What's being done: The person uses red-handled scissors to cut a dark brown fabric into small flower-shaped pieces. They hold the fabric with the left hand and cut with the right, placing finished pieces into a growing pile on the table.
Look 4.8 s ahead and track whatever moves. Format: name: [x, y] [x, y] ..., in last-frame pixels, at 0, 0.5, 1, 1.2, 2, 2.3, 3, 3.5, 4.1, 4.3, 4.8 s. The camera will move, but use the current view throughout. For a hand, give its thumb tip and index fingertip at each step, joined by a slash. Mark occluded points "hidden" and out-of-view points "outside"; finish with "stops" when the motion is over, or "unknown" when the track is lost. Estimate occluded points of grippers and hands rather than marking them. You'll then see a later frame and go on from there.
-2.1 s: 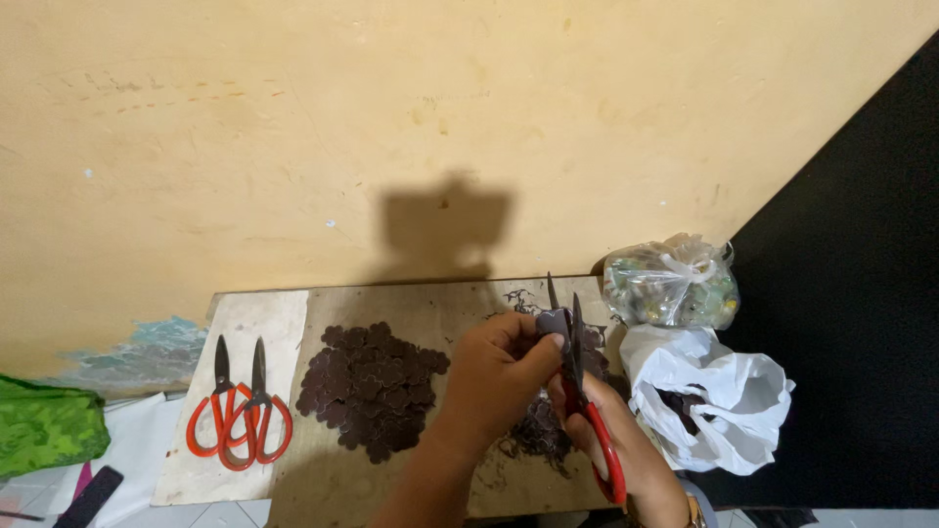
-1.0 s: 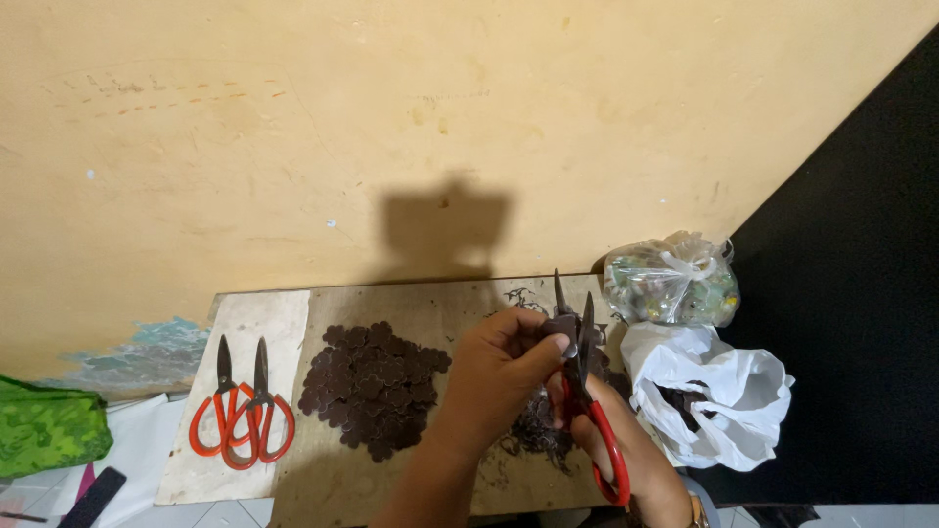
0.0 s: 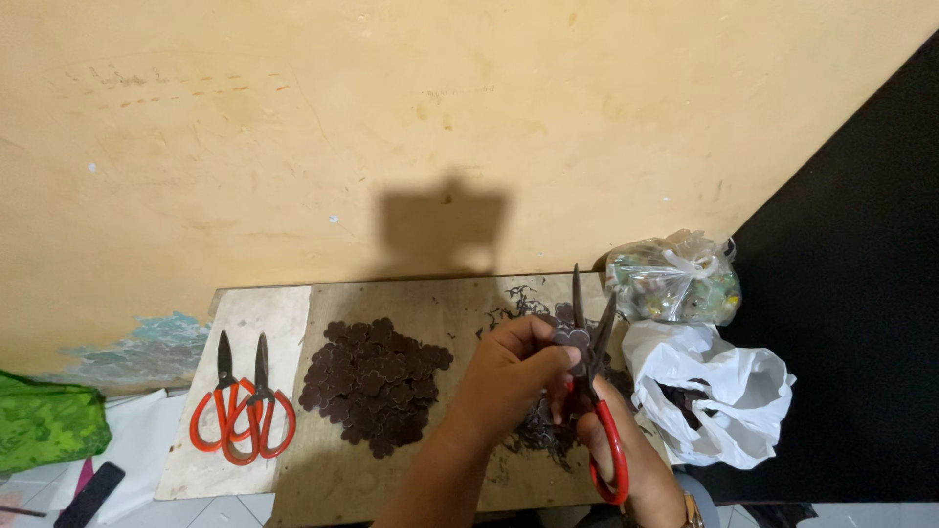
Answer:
dark brown fabric flower: [572, 345] [573, 342] [565, 337] [561, 334] [546, 328] [544, 326] [536, 320] [545, 325] [555, 326] [558, 327] [550, 325]
left hand: [569, 353]/[559, 356] [570, 353]/[563, 356] [555, 342]/[554, 337] [554, 340]/[553, 335] [553, 335]/[552, 335] [553, 333]/[554, 336] [543, 323]/[543, 321] [549, 331]/[556, 328] [560, 336]/[555, 337] [560, 336]/[555, 338] [554, 331]/[554, 328]
right hand: [597, 415]/[553, 392] [588, 405]/[555, 392] [579, 396]/[561, 404] [581, 395]/[561, 402] [565, 398]/[553, 397] [567, 401]/[547, 384] [568, 389]/[559, 403] stops

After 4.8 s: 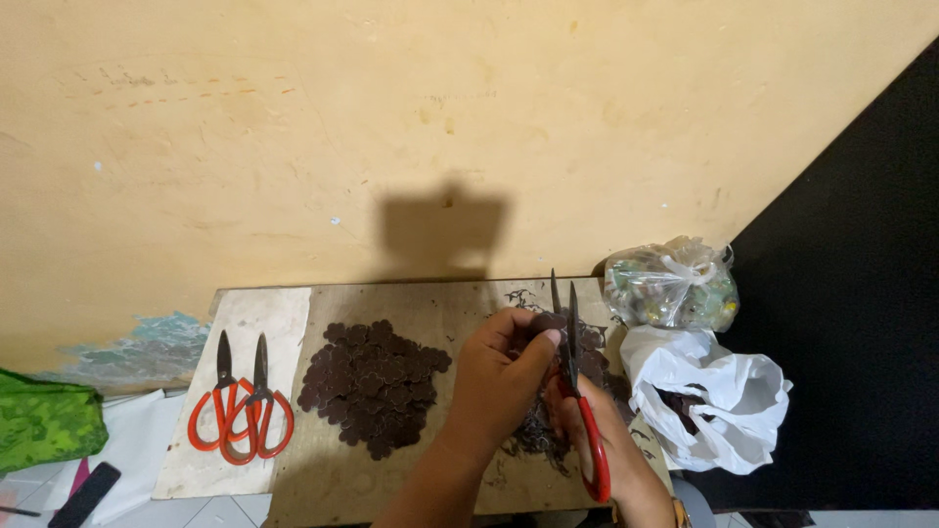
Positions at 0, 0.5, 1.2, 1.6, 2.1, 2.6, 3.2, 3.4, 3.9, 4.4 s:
dark brown fabric flower: [549, 329] [547, 322] [547, 325] [547, 324] [548, 333] [546, 332] [550, 335] [551, 336] [557, 346] [564, 349]
left hand: [552, 335]/[552, 332] [553, 333]/[543, 314] [551, 338]/[536, 312] [550, 338]/[530, 307] [550, 349]/[529, 316] [550, 344]/[529, 315] [555, 351]/[534, 321] [555, 351]/[532, 319] [557, 356]/[549, 348] [562, 359]/[562, 359]
right hand: [563, 397]/[549, 402] [571, 394]/[549, 404] [569, 403]/[553, 410] [568, 401]/[549, 408] [561, 412]/[554, 410] [571, 408]/[548, 403] [563, 418]/[558, 409] [564, 412]/[557, 406] [566, 424]/[548, 391] [583, 427]/[547, 391]

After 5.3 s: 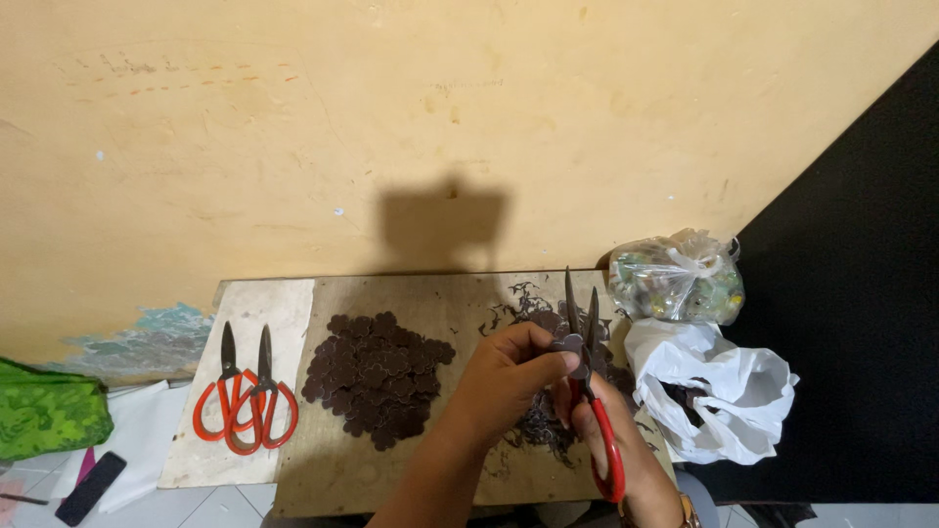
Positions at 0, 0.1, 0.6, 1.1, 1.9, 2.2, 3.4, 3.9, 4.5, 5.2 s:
dark brown fabric flower: [568, 346] [566, 346] [557, 344] [547, 337] [546, 330] [551, 331] [552, 323] [550, 329] [543, 333] [553, 338]
left hand: [569, 358]/[559, 356] [567, 360]/[557, 358] [553, 348]/[551, 346] [546, 336]/[545, 334] [551, 332]/[554, 326] [555, 338]/[550, 324] [554, 333]/[531, 304] [556, 338]/[534, 315] [547, 342]/[526, 319] [555, 346]/[544, 326]
right hand: [586, 404]/[557, 402] [586, 406]/[563, 409] [576, 401]/[568, 411] [567, 400]/[548, 382] [559, 403]/[560, 393] [555, 407]/[557, 398] [577, 401]/[563, 407] [573, 406]/[560, 405] [564, 415]/[559, 414] [572, 410]/[547, 391]

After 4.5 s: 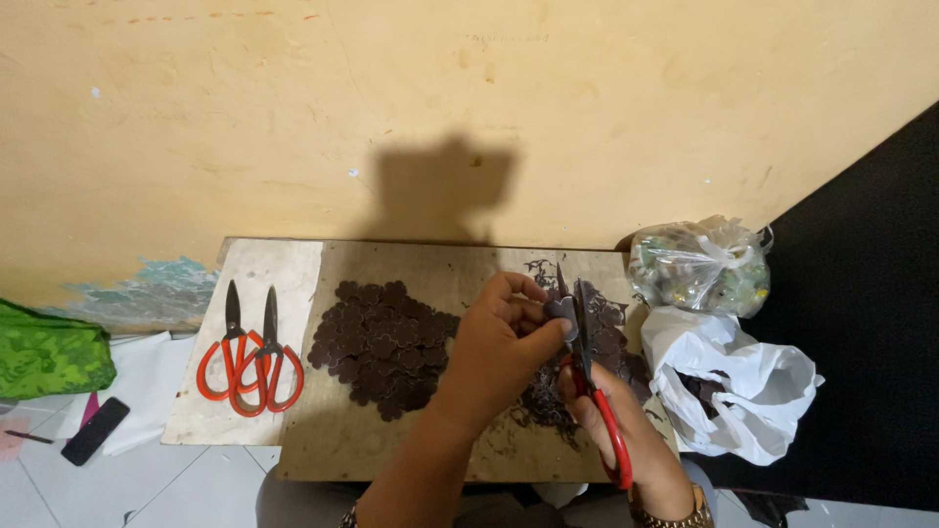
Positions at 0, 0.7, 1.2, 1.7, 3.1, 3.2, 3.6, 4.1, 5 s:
dark brown fabric flower: [562, 317] [579, 322] [587, 328] [592, 344] [596, 339] [597, 335] [588, 330] [583, 328] [572, 320]
left hand: [565, 326]/[544, 300] [573, 330]/[562, 309] [583, 330]/[569, 315] [579, 346]/[574, 342] [582, 340]/[571, 337] [582, 337]/[569, 335] [571, 330]/[563, 324] [564, 324]/[560, 319] [571, 327]/[573, 294]
right hand: [575, 400]/[567, 397] [585, 396]/[558, 373] [601, 402]/[561, 392] [611, 413]/[556, 384] [596, 388]/[569, 385] [594, 383]/[571, 389] [585, 384]/[570, 391] [586, 379]/[560, 383] [586, 359]/[572, 390]

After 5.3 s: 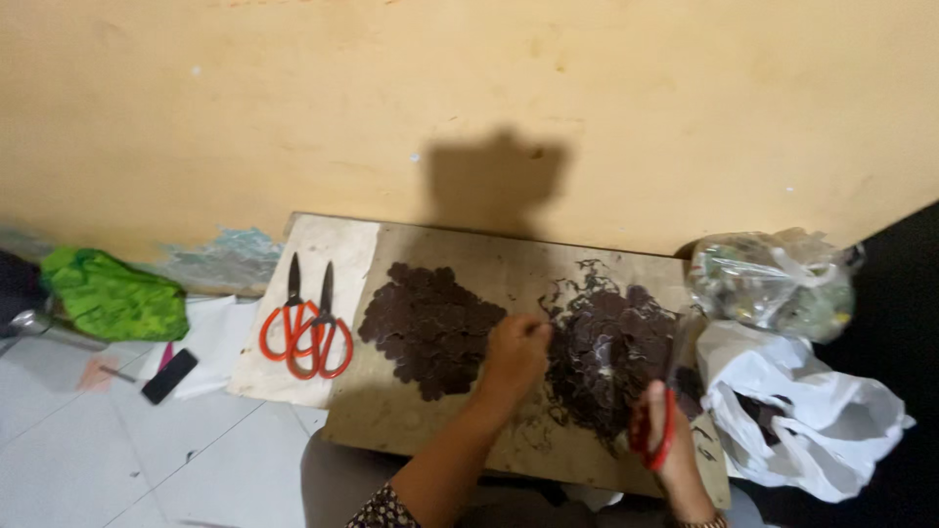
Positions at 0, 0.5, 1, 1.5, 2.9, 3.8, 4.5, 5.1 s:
red-handled scissors: [668, 386] [672, 405] [674, 413] [662, 408] [664, 417] [841, 296] [809, 330] [679, 335]
dark brown fabric flower: [534, 323] [398, 347] [403, 360] [403, 360] [403, 360] hidden hidden hidden
dark brown fabric flower: hidden [607, 354] [607, 354] [607, 354] [595, 366] [673, 304] [670, 317] [649, 273]
left hand: [542, 332]/[541, 344] [476, 399]/[423, 349] [475, 343]/[451, 308] [499, 356]/[481, 323] [582, 371]/[589, 358] [616, 284]/[647, 275] [649, 318]/[652, 307] [632, 290]/[625, 278]
right hand: [659, 383]/[642, 412] [662, 406]/[646, 428] [664, 407]/[648, 439] [651, 407]/[641, 434] [637, 419]/[625, 443] [715, 295]/[753, 298] [708, 329]/[730, 328] [628, 356]/[632, 354]

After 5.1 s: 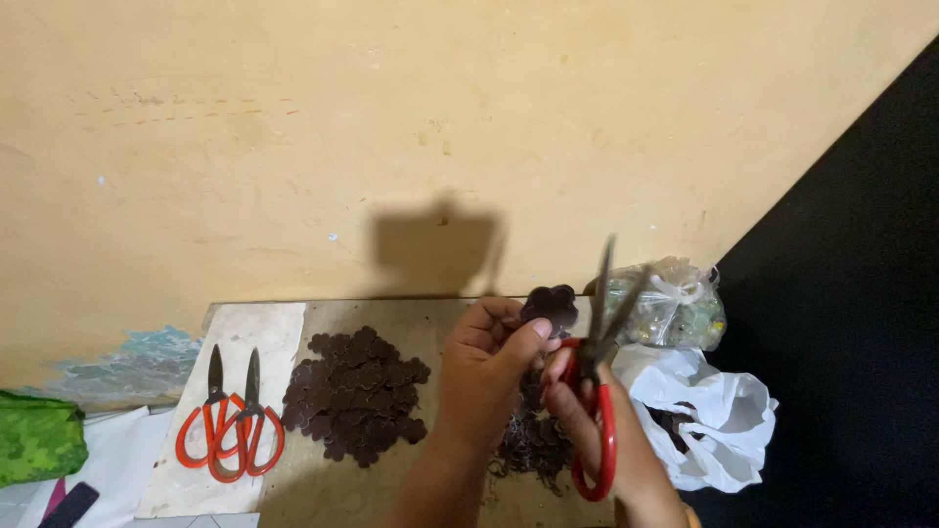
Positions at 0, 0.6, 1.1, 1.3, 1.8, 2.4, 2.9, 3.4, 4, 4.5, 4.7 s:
red-handled scissors: [590, 361] [575, 376] [570, 383] [571, 381] [566, 384] [564, 387] stops
dark brown fabric flower: [550, 309] [553, 319] [551, 324] [552, 324] [545, 325] [540, 323] [539, 327] stops
left hand: [540, 326]/[532, 317] [552, 342]/[553, 335] [553, 344]/[554, 342] [554, 342]/[551, 340] [547, 344]/[540, 340] [544, 340]/[532, 340] [538, 346]/[524, 347] [538, 346]/[526, 346] [544, 350]/[537, 353] stops
right hand: [551, 388]/[555, 386] [564, 412]/[542, 377] [563, 423]/[540, 390] [571, 415]/[534, 390] [572, 407]/[528, 392] [563, 405]/[536, 407] [557, 414]/[524, 390] [558, 409]/[532, 403] [555, 422]/[529, 365] [560, 415]/[527, 364] [551, 412]/[526, 387]

